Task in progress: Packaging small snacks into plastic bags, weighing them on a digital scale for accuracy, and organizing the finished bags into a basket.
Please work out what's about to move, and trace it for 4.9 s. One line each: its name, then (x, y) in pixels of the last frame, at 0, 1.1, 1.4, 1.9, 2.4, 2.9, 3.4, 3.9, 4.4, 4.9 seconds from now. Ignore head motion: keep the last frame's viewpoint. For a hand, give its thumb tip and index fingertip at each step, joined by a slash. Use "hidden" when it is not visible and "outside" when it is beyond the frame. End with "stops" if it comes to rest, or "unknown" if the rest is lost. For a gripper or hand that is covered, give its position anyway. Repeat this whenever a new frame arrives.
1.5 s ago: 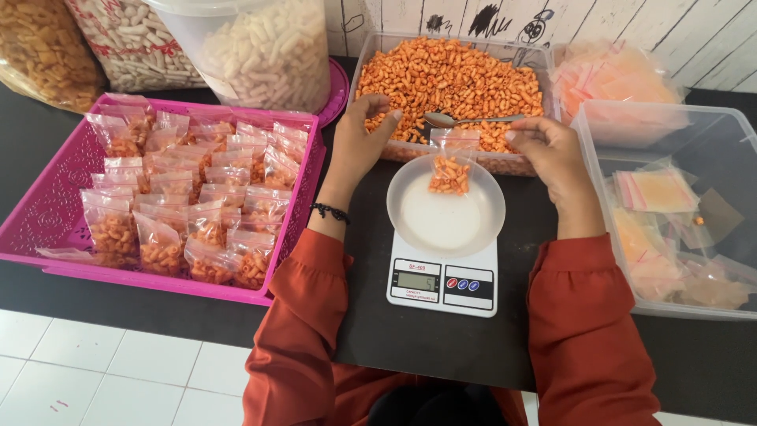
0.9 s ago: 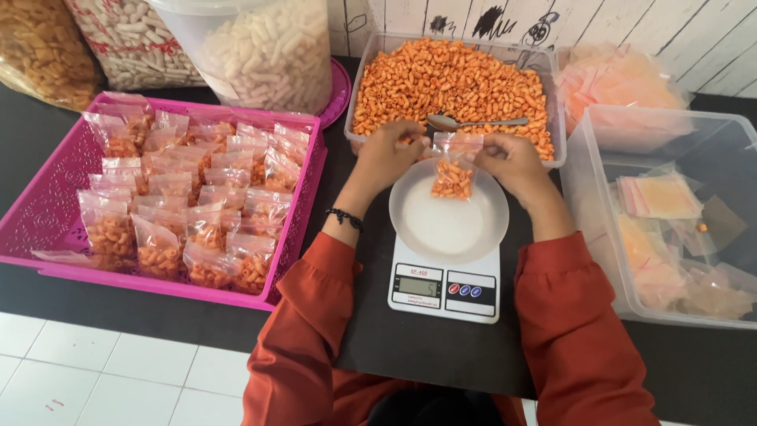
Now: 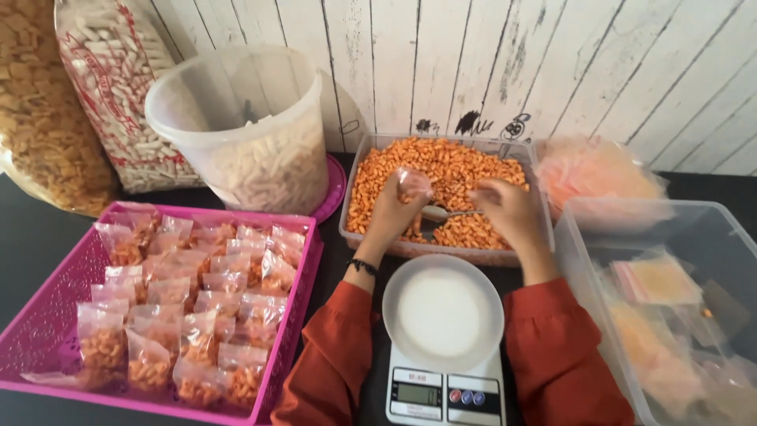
small clear bag of orange snacks: (413, 189) (393, 187) (391, 185) (398, 190) (407, 193) (397, 189) (402, 191) (402, 191) (403, 191) (411, 192)
metal spoon: (453, 214) (453, 209) (438, 207) (465, 179) (452, 164) (458, 195) (468, 183) (458, 202) (465, 189) (448, 155)
left hand: (437, 194)/(419, 177) (412, 183)/(401, 174) (418, 185)/(389, 165) (424, 194)/(397, 170) (433, 207)/(410, 179) (422, 191)/(395, 171) (426, 196)/(398, 172) (425, 195)/(398, 172) (425, 196)/(398, 172) (432, 206)/(409, 177)
right hand: (470, 193)/(477, 180) (495, 184)/(498, 184) (464, 193)/(462, 194) (529, 169)/(515, 170) (519, 159)/(509, 159) (499, 180)/(498, 182) (531, 172)/(518, 179) (500, 181)/(500, 186) (530, 176)/(518, 180) (526, 158)/(512, 162)

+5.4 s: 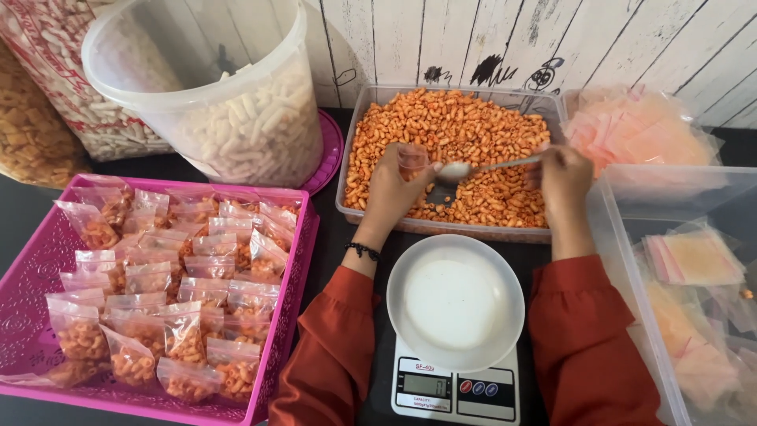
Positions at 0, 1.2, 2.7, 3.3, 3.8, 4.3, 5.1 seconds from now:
small clear bag of orange snacks: (410, 161) (458, 239) (454, 259) (452, 263) (456, 258) (314, 271) outside
metal spoon: (485, 167) (457, 182) stops
left hand: (446, 170)/(420, 152) (459, 211)/(458, 201) (390, 207)/(381, 186) (447, 230)/(450, 217) (451, 226)/(451, 216) (299, 214)/(299, 203) outside
right hand: (534, 147)/(529, 153) (476, 222)/(479, 205) (563, 210)/(570, 200) (467, 229)/(468, 217) (480, 236)/(483, 225) (359, 216)/(359, 206) (50, 233)/(44, 228)

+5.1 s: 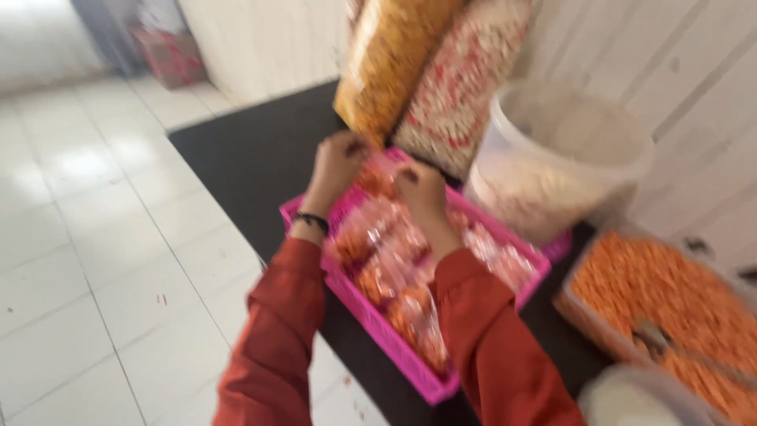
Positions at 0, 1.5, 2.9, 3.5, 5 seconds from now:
small clear bag of orange snacks: (377, 176) (426, 179) hidden hidden hidden
left hand: (366, 151)/(369, 146) (431, 180)/(429, 164) outside outside outside
right hand: (397, 177)/(394, 172) (546, 228)/(541, 232) outside outside outside

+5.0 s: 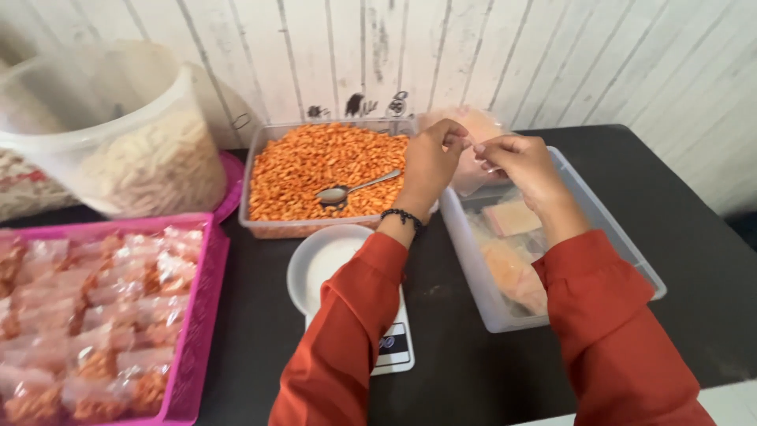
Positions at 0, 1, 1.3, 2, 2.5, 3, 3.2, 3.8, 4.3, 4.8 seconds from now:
small clear zip bag: (471, 167) (342, 165) (326, 172) (331, 175) (332, 169) (326, 170) (325, 169) (324, 171) (324, 171) (276, 156)
left hand: (463, 143)/(465, 135) (331, 164)/(326, 153) (328, 168)/(325, 165) (328, 184)/(318, 183) (337, 193)/(330, 151) (338, 190)/(322, 149) (338, 190)/(321, 151) (338, 188)/(324, 157) (335, 186)/(320, 156) (300, 160)/(271, 140)
right hand: (480, 149)/(479, 149) (356, 167)/(357, 167) (337, 177)/(340, 177) (345, 170)/(352, 170) (340, 173)/(348, 169) (334, 171)/(339, 166) (333, 171)/(333, 165) (332, 176)/(330, 172) (335, 167)/(333, 165) (385, 184)/(388, 172)

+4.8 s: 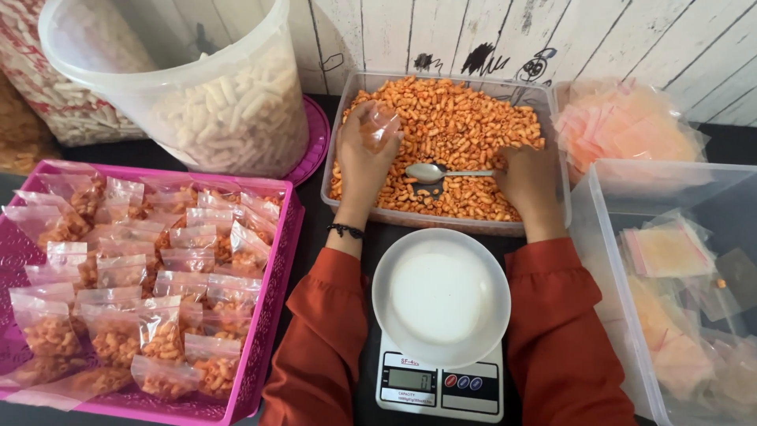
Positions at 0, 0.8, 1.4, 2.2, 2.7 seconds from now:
metal spoon: (457, 173) (512, 146) (493, 152) (499, 126) (471, 171)
small clear zip bag: (378, 125) (388, 129) (402, 138) (409, 148) (405, 145)
left hand: (407, 134)/(376, 103) (410, 135)/(381, 103) (420, 153)/(397, 114) (424, 164)/(407, 127) (424, 161)/(402, 125)
right hand: (495, 171)/(500, 155) (538, 131)/(536, 142) (541, 133)/(536, 138) (548, 113)/(537, 113) (503, 149)/(498, 153)

